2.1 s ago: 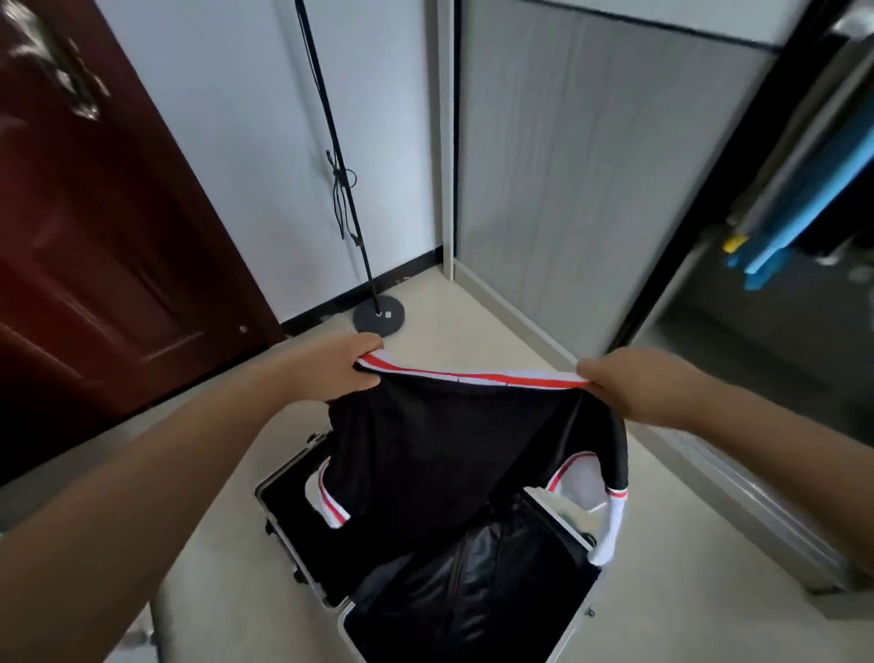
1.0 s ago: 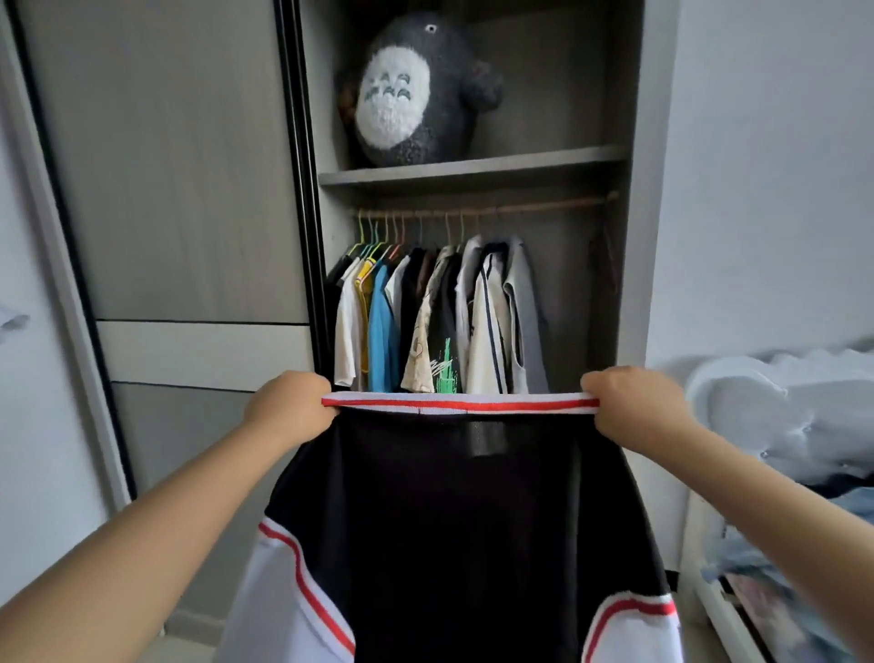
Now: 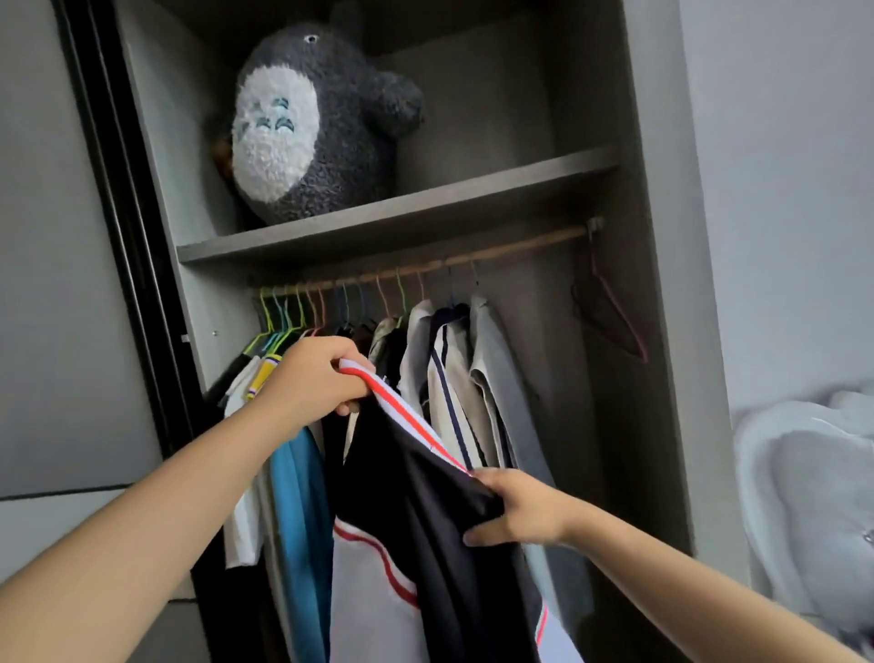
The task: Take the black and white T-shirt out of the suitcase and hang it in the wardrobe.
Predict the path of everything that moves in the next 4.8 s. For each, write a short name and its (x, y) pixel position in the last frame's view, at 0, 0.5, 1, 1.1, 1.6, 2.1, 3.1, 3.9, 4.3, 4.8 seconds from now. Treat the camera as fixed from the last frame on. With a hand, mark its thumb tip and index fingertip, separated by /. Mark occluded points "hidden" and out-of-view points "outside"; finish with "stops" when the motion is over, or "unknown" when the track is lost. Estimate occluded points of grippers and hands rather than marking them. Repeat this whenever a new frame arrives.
black and white T-shirt with red trim: (437, 547) (465, 457) (469, 433) (470, 433) (467, 443) (468, 473) (467, 498) (443, 539) (391, 584) outside
purple hanger: (598, 303) (598, 303) (589, 296) (587, 298) (575, 298) (560, 310) (519, 329) (493, 365) (531, 444) (603, 550)
left hand: (360, 384)/(366, 384) (446, 347)/(429, 342) (448, 352)/(436, 346) (448, 355)/(436, 349) (442, 363)/(432, 356) (445, 369)/(434, 363) (426, 377)/(423, 378) (400, 404)/(394, 404) (359, 433)/(354, 429) (390, 602)/(380, 586)
right hand: (460, 545)/(457, 512) (559, 326)/(565, 320) (591, 323)/(601, 308) (594, 324)/(601, 311) (593, 344)/(609, 337) (590, 330)/(592, 326) (563, 383)/(561, 405) (536, 429)/(549, 465) (500, 406)/(512, 438) (605, 505)/(607, 540)

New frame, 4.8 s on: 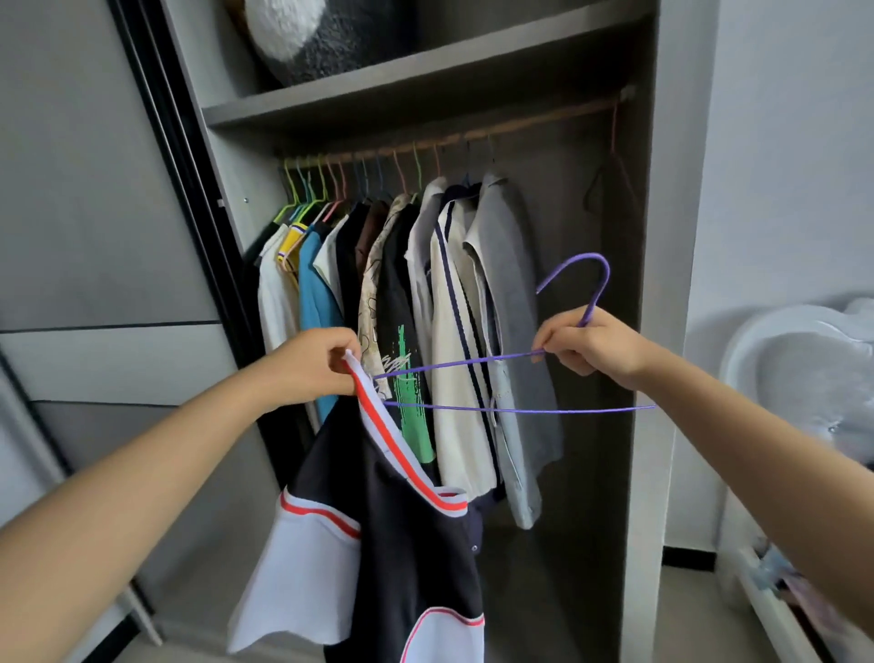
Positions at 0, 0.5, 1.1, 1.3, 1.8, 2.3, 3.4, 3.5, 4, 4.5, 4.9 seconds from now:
black and white T-shirt with red trim: (376, 540) (378, 602) (272, 514) (259, 497) (386, 521) (418, 519) (437, 486) (428, 481) (433, 487) (659, 586) (623, 458)
purple hanger: (533, 372) (481, 402) (401, 324) (365, 313) (280, 297) (417, 329) (375, 296) (368, 291) (414, 279) (580, 339) (559, 231)
left hand: (369, 392)/(360, 378) (406, 384)/(390, 376) (314, 284)/(270, 281) (275, 297)/(247, 297) (246, 351)/(243, 373) (369, 342)/(344, 375) (314, 319)/(286, 352) (312, 315)/(286, 347) (338, 320)/(307, 348) (407, 385)/(407, 373) (405, 314)/(388, 337)
right hand: (545, 345)/(536, 364) (485, 345)/(505, 352) (378, 436)/(394, 437) (385, 436)/(392, 452) (537, 339)/(566, 366) (436, 356)/(476, 343) (532, 307)/(563, 314) (514, 331)/(547, 350) (519, 302)/(560, 336) (692, 349)/(720, 379) (604, 260)/(608, 265)

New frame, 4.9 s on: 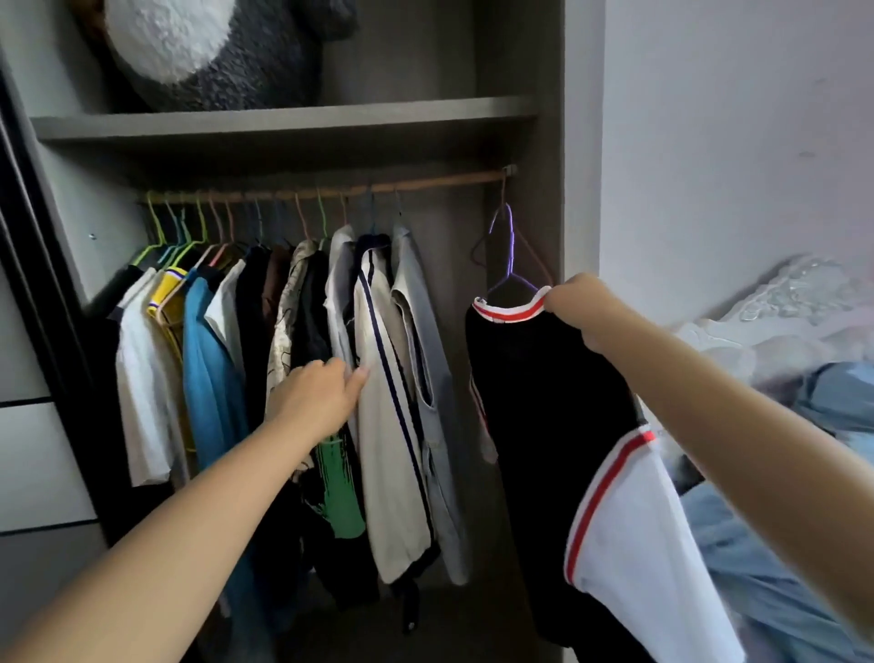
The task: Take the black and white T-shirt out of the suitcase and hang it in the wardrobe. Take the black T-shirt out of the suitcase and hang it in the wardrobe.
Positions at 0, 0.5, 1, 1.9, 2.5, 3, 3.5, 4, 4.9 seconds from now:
black and white T-shirt with red trim: (580, 472) (476, 335) (475, 343) (447, 355) stops
purple hanger: (511, 276) (449, 197) (437, 209) (432, 224) stops
left hand: (365, 360)/(340, 387) (366, 267)/(344, 269) (379, 264)/(362, 257) (354, 319)/(343, 319) outside unknown
right hand: (552, 300)/(549, 305) (460, 207)/(464, 213) (449, 230)/(446, 227) (428, 316)/(426, 306) (248, 560)/(235, 540) unknown

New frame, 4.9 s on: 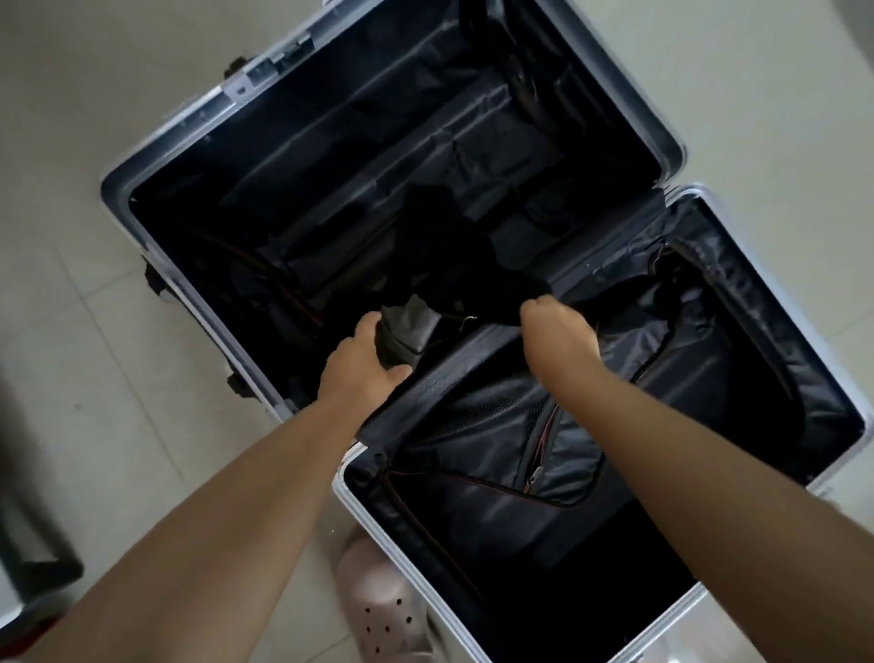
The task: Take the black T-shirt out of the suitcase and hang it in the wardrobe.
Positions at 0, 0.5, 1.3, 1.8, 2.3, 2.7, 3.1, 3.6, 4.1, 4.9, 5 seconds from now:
black T-shirt: (437, 287) (469, 337) hidden hidden hidden hidden hidden hidden hidden hidden hidden
left hand: (408, 364)/(376, 317) (354, 303)/(344, 292) unknown
right hand: (552, 333)/(534, 312) (651, 410)/(660, 424) unknown

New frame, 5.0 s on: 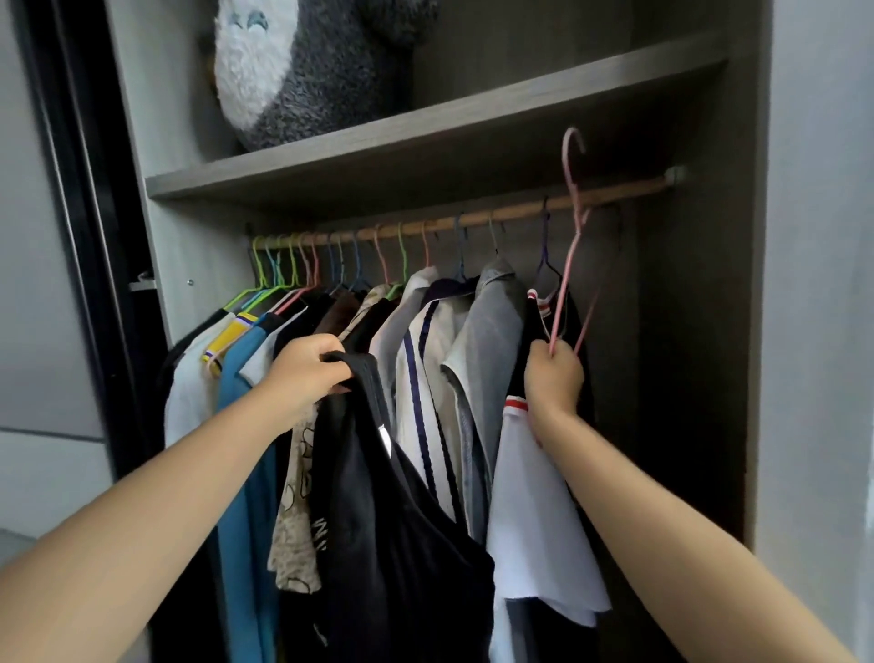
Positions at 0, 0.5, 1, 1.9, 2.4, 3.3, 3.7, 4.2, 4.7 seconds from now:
black T-shirt: (396, 533) (258, 643) outside hidden hidden outside outside outside outside
pink hanger: (574, 273) (517, 461) outside outside outside outside outside outside outside
left hand: (351, 369)/(343, 372) (234, 422)/(212, 430) outside outside outside outside outside outside outside
right hand: (539, 345)/(529, 356) (488, 487)/(493, 471) (308, 534)/(306, 660) outside outside outside outside outside outside

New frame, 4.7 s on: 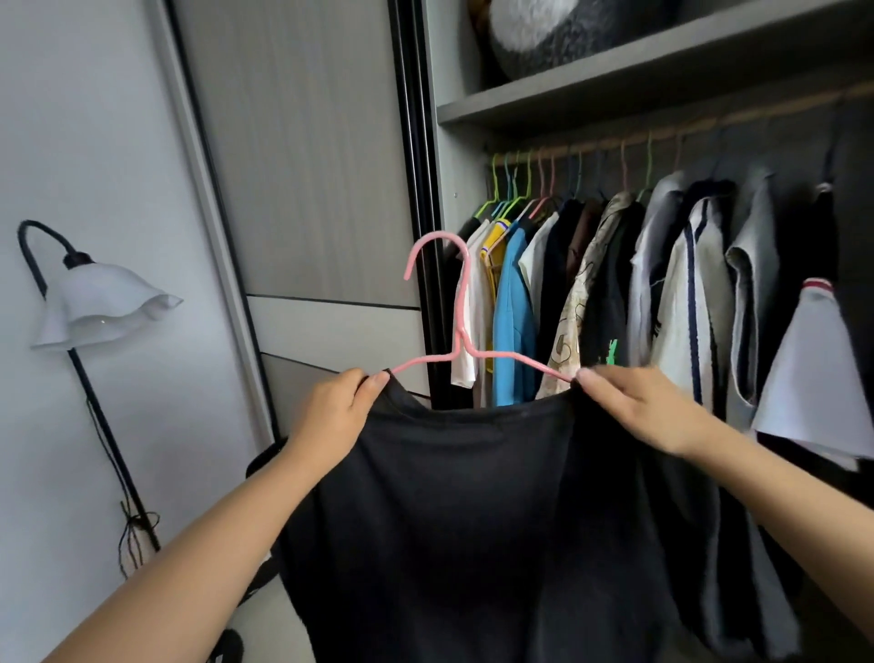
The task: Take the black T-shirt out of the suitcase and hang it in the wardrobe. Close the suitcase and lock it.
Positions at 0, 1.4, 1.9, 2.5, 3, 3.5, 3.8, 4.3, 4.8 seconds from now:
black and white T-shirt with red trim: (817, 376) (817, 376) (817, 376) (817, 376) (822, 256) (793, 326) (799, 324) (854, 361) (854, 361)
black T-shirt: (478, 526) outside outside outside outside outside outside outside hidden
pink hanger: (464, 362) outside outside outside outside outside outside outside hidden
left hand: (381, 366)/(369, 397) (786, 342)/(794, 293) (832, 228)/(815, 202) (757, 213)/(734, 199) (841, 244)/(843, 257) (766, 322)/(770, 336) (771, 321)/(813, 326) (693, 355)/(703, 338) (388, 570)/(386, 564)
right hand: (566, 374)/(597, 405) outside outside outside outside outside outside (845, 318)/(855, 298) (521, 503)/(524, 479)

